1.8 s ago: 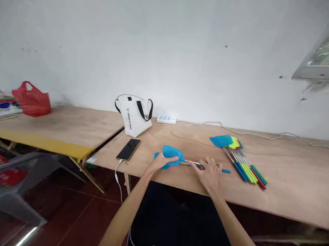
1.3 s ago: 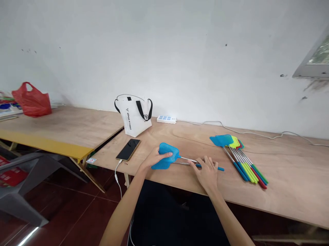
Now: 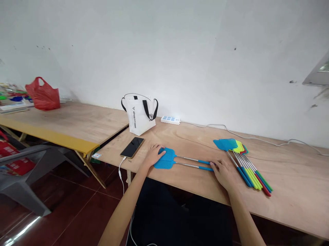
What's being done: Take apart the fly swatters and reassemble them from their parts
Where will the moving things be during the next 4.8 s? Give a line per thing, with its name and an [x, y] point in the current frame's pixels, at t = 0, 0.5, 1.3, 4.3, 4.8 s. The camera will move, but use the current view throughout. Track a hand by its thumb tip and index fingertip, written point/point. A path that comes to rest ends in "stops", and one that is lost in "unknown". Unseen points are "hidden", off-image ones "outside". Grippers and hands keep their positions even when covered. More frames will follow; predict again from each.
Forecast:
left hand: [165, 151]/[165, 150] [162, 150]/[165, 148] [162, 150]/[164, 148] [175, 155]/[175, 135] [179, 164]/[181, 161]
right hand: [212, 164]/[210, 163] [223, 166]/[218, 160] [221, 167]/[216, 160] [258, 173]/[255, 175] [207, 164]/[204, 163]

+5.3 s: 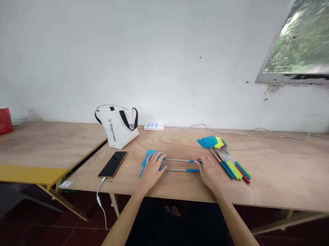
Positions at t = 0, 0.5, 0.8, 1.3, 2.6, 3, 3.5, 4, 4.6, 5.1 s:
blue telescopic fly swatter: [176, 160] [176, 164] [179, 168] [183, 162] [176, 172] [177, 173] [181, 164] [178, 161] [180, 167] [181, 171]
left hand: [165, 166]/[167, 158] [171, 163]/[171, 166] [174, 169]/[171, 172] [154, 161]/[152, 164] [175, 172]/[170, 174] [175, 173]/[169, 177] [156, 164]/[151, 169] [146, 163]/[141, 166] [169, 166]/[165, 171] [181, 170]/[177, 176]
right hand: [197, 161]/[196, 164] [190, 166]/[192, 168] [187, 168]/[192, 172] [220, 162]/[222, 165] [183, 175]/[188, 179] [186, 175]/[190, 178] [218, 161]/[218, 163] [232, 159]/[232, 160] [208, 161]/[210, 168] [188, 168]/[193, 177]

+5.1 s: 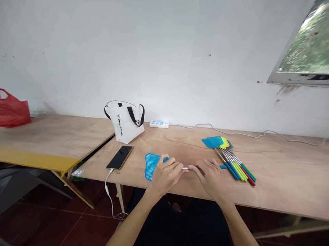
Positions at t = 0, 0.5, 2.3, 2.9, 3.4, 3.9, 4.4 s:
blue telescopic fly swatter: [185, 167] [176, 174] [193, 166] [171, 171] [177, 164] [181, 162] [179, 160]
left hand: [185, 167]/[180, 172] [185, 172]/[176, 178] [175, 163]/[168, 166] [179, 170]/[170, 172] [168, 164]/[168, 166] [166, 169]/[168, 163] [167, 171]/[163, 159]
right hand: [192, 165]/[196, 174] [187, 173]/[197, 181] [222, 160]/[219, 163] [185, 171]/[190, 179] [197, 166]/[195, 165] [193, 166]/[190, 163] [197, 168]/[196, 170]

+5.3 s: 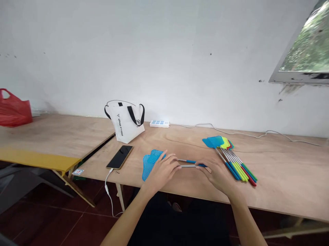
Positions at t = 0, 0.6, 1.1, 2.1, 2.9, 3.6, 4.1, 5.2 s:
blue telescopic fly swatter: [184, 166] [178, 166] [177, 169] [186, 159] [184, 163] [177, 167] [178, 170] [180, 168]
left hand: [181, 168]/[181, 169] [177, 165]/[172, 166] [179, 169]/[171, 170] [161, 156]/[157, 159] [178, 162]/[173, 166] [176, 165]/[170, 169] [179, 169]/[172, 171] [180, 167]/[172, 171]
right hand: [198, 167]/[194, 165] [188, 170]/[193, 174] [190, 171]/[195, 177] [227, 159]/[227, 160] [204, 162]/[213, 169] [192, 169]/[200, 174] [195, 169]/[205, 177] [193, 168]/[206, 176]

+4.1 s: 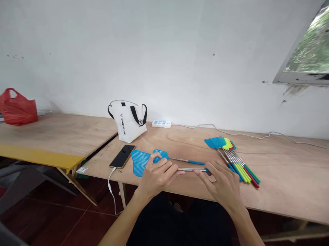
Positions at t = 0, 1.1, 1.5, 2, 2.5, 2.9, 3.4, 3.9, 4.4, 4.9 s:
blue telescopic fly swatter: [182, 169] [183, 168] [189, 160] [192, 161] [187, 162] [184, 166] stops
left hand: [182, 169]/[175, 170] [183, 167]/[175, 171] [167, 158]/[163, 160] [166, 158]/[162, 160] [179, 162]/[177, 164] [183, 165]/[180, 169] [185, 166]/[182, 167] [183, 166]/[180, 168] stops
right hand: [198, 170]/[208, 177] [195, 169]/[208, 177] [215, 161]/[225, 167] [229, 164]/[237, 169] [207, 162]/[216, 170] [193, 164]/[202, 172] [193, 164]/[204, 173] [197, 164]/[208, 172] [198, 164]/[206, 170] [199, 166]/[205, 171]

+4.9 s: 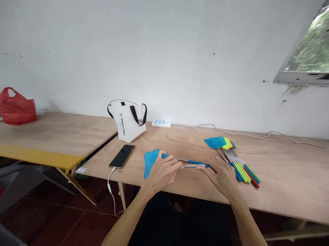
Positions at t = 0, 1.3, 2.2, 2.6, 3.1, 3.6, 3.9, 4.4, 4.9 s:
blue telescopic fly swatter: [185, 166] [180, 166] [180, 166] [178, 165] stops
left hand: [181, 165]/[180, 169] [171, 164]/[169, 165] [167, 161]/[167, 159] [158, 156]/[158, 155] [157, 156]/[159, 154] [157, 156]/[159, 154] [157, 156]/[160, 153] [157, 156]/[159, 152] [154, 154]/[156, 152]
right hand: [199, 166]/[206, 171] [194, 168]/[194, 169] [198, 169]/[198, 167] [204, 170]/[206, 168] [202, 167]/[205, 168] [203, 166]/[202, 164] [203, 166]/[203, 163] [202, 166]/[203, 161] [201, 166]/[203, 157]

